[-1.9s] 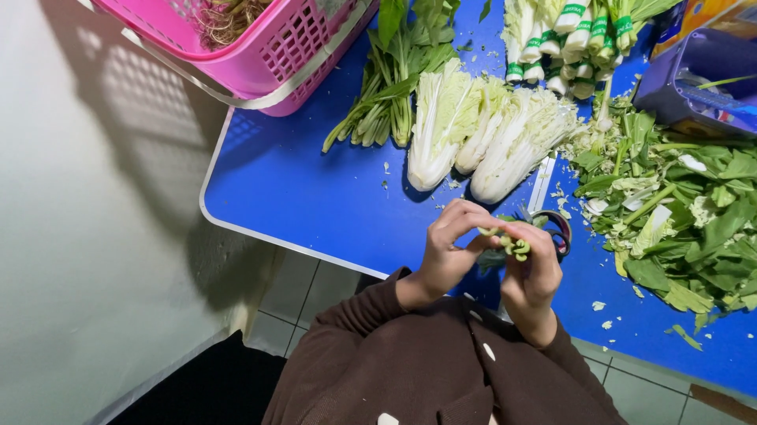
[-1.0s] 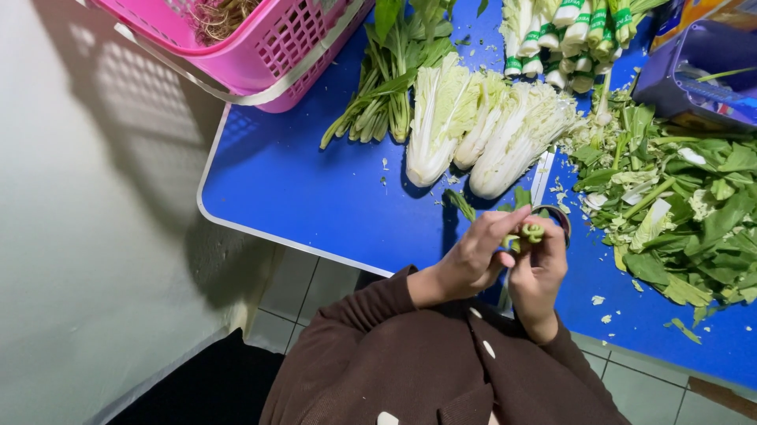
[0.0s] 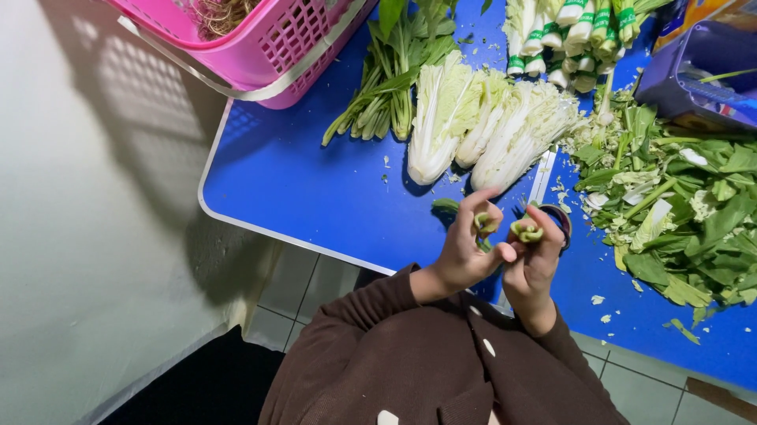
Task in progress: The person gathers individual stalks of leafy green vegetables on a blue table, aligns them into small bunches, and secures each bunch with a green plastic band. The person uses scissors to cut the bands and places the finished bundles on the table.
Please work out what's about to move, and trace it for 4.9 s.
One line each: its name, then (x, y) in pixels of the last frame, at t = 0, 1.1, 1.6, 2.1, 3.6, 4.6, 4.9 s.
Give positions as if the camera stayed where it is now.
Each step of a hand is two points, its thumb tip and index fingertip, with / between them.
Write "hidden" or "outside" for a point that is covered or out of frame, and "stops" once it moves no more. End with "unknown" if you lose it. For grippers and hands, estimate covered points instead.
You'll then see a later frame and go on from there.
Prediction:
bunch of leafy green stalks: (503, 231) (496, 221) (490, 221) (358, 199) (480, 179) (509, 201) (514, 208)
left hand: (510, 252)/(495, 192) (520, 241)/(509, 190) (509, 228)/(503, 212) (389, 206)/(374, 197) (531, 194)/(533, 181) (544, 245)/(554, 186) (522, 236)/(542, 188)
right hand: (521, 232)/(529, 210) (495, 227)/(507, 207) (494, 221)/(507, 201) (432, 258)/(431, 239) (511, 214)/(520, 203) (514, 235)/(529, 207) (528, 229)/(531, 213)

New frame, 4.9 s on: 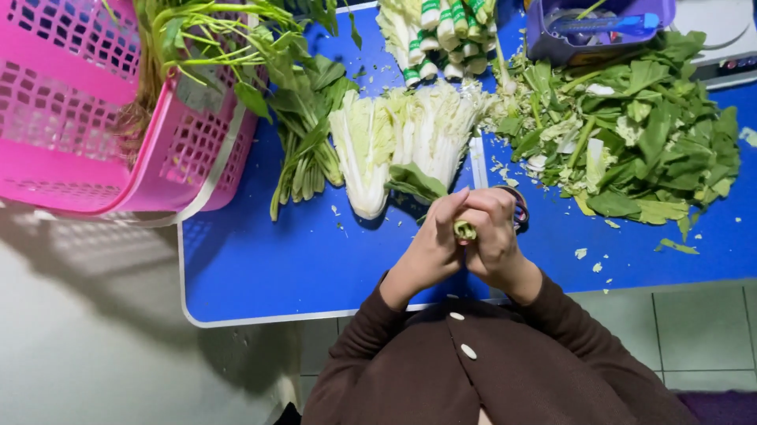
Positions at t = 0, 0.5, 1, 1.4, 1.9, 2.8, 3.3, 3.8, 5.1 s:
bunch of leafy green stalks: (447, 213) (462, 207) (470, 213) (466, 211) (404, 204) (398, 217) (413, 225) (453, 225) (455, 234)
small green leaf scrap: hidden hidden hidden hidden hidden (442, 259) (516, 199) hidden hidden
left hand: (470, 234)/(465, 187) (478, 232)/(476, 175) (488, 233)/(505, 211) (486, 221)/(496, 224) (392, 237)/(406, 234) (401, 229)/(413, 230) (420, 240)/(435, 235) (472, 246)/(483, 209) (484, 233)/(481, 230)
right hand: (461, 231)/(465, 213) (489, 235)/(481, 205) (497, 236)/(488, 207) (504, 245)/(504, 187) (454, 237)/(460, 227) (449, 271)/(444, 266) (526, 207)/(535, 203) (489, 221)/(479, 221) (481, 268)/(474, 197)

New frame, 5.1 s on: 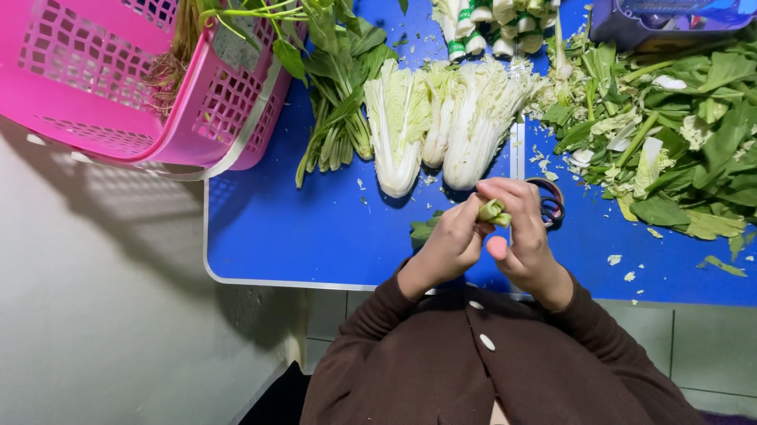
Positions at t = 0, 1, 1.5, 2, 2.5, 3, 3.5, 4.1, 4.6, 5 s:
bunch of leafy green stalks: (464, 222) (405, 221) (410, 223) (420, 224) (440, 233) (438, 231) (428, 231) (430, 230) (433, 247) (440, 253)
roll of green printed tape: (539, 202) (539, 202) (539, 202) (530, 201) (511, 220) (496, 225) (485, 221) (486, 223) (490, 221) (492, 197)
black-handled scissors: (538, 207) (519, 206) (582, 213) (593, 224) stops
left hand: (494, 221)/(491, 217) (436, 212)/(449, 198) (442, 214)/(451, 206) (465, 214)/(465, 206) (483, 228)/(487, 225) (484, 233)/(486, 226) (474, 236)/(478, 230) (472, 234)/(472, 228) (464, 257)/(471, 256) (461, 265)/(478, 265)
right hand: (490, 256)/(482, 182) (527, 202)/(541, 195) (577, 203)/(585, 213) (542, 235)/(530, 211) (533, 233)/(527, 221) (524, 242)/(512, 206) (526, 237)/(522, 210) (528, 243)/(524, 207) (545, 212)/(541, 193) (520, 206)/(503, 192)

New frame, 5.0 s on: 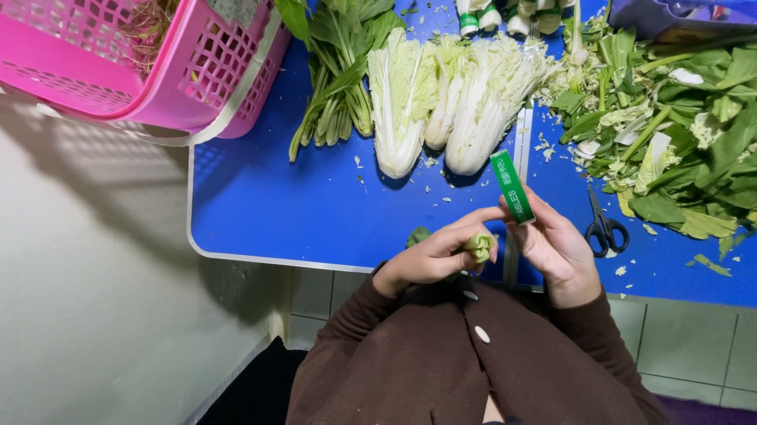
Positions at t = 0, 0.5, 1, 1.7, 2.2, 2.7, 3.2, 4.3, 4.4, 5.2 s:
bunch of leafy green stalks: (452, 244) (447, 227) (450, 230) (448, 210) (447, 204) (429, 209) (432, 211) (430, 217) (430, 218) (420, 234)
roll of green printed tape: (511, 188) (516, 159) (498, 212) (491, 216) (485, 207) (498, 207) (500, 209) (499, 210) (495, 212) (481, 182)
left hand: (475, 258)/(491, 258) (444, 208)/(457, 204) (471, 234)/(479, 230) (468, 205)/(480, 203) (461, 194)/(474, 172) (475, 207)/(483, 195) (470, 210)/(490, 201) (478, 225)/(491, 210) (477, 224)/(488, 216) (466, 233)/(481, 229)
right hand: (531, 198)/(515, 182) (542, 200)/(538, 179) (523, 216)/(518, 213) (522, 232)/(505, 206) (507, 232)/(516, 172) (515, 234)/(506, 180) (515, 233)/(503, 185) (520, 225)/(505, 195) (517, 228)/(502, 199) (512, 197)/(521, 184)

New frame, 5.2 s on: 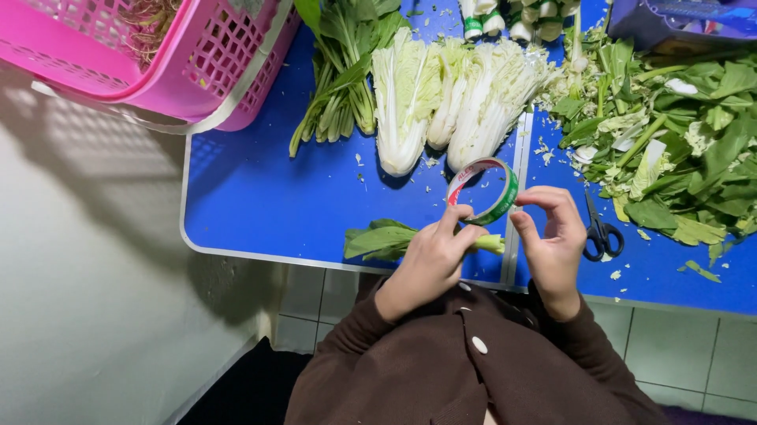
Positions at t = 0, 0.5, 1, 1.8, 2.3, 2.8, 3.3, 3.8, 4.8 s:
bunch of leafy green stalks: (420, 241) (420, 238) (433, 248) (425, 237) (423, 243) (420, 239) (420, 237) (417, 229) (428, 205)
roll of green printed tape: (483, 191) (484, 190) (495, 200) (473, 183) (469, 188) (464, 185) (467, 181) (531, 186) (490, 226)
left hand: (466, 241)/(481, 237) (478, 232)/(485, 236) (478, 247)/(494, 243) (468, 230)/(485, 221) (465, 232)/(479, 225) (469, 228)/(480, 218) (466, 227)/(480, 215) (456, 213)/(469, 202) (478, 192)/(485, 177)
right hand: (513, 207)/(522, 195) (521, 194)/(522, 203) (528, 194)/(527, 213) (501, 188)/(506, 178) (504, 185)/(502, 190) (512, 179)/(509, 186) (493, 188)/(507, 184) (541, 178)/(540, 186) (488, 196)/(487, 198)

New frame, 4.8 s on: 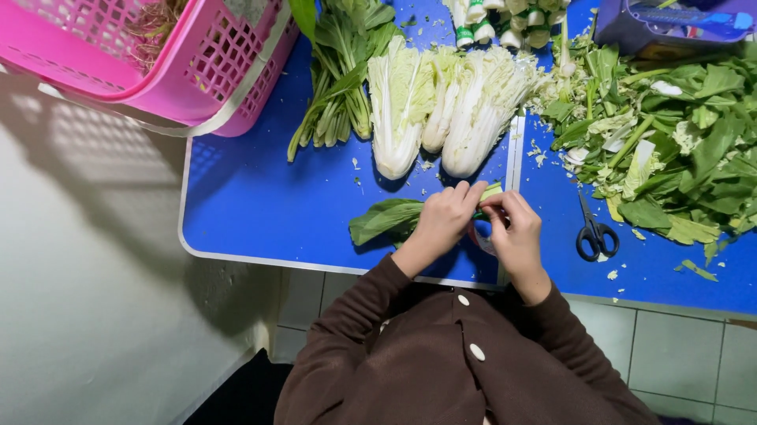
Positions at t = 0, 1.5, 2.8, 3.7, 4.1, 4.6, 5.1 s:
bunch of leafy green stalks: (426, 213) (429, 207) (429, 207) (411, 201) (419, 204) (445, 224) (443, 235)
roll of green printed tape: (486, 231) (487, 228) (488, 243) (472, 202) (481, 199) (484, 199) (485, 190)
left hand: (473, 199)/(480, 185) (475, 196)/(484, 186) (478, 208)/(492, 196) (439, 186)/(455, 162) (441, 182)/(456, 159) (451, 189)/(472, 183) (459, 199)/(472, 181)
right hand: (483, 203)/(482, 205) (500, 198)/(504, 205) (494, 198)/(508, 168) (481, 219)/(465, 209) (485, 214)/(474, 202) (488, 205)/(477, 204) (490, 205)/(480, 204)

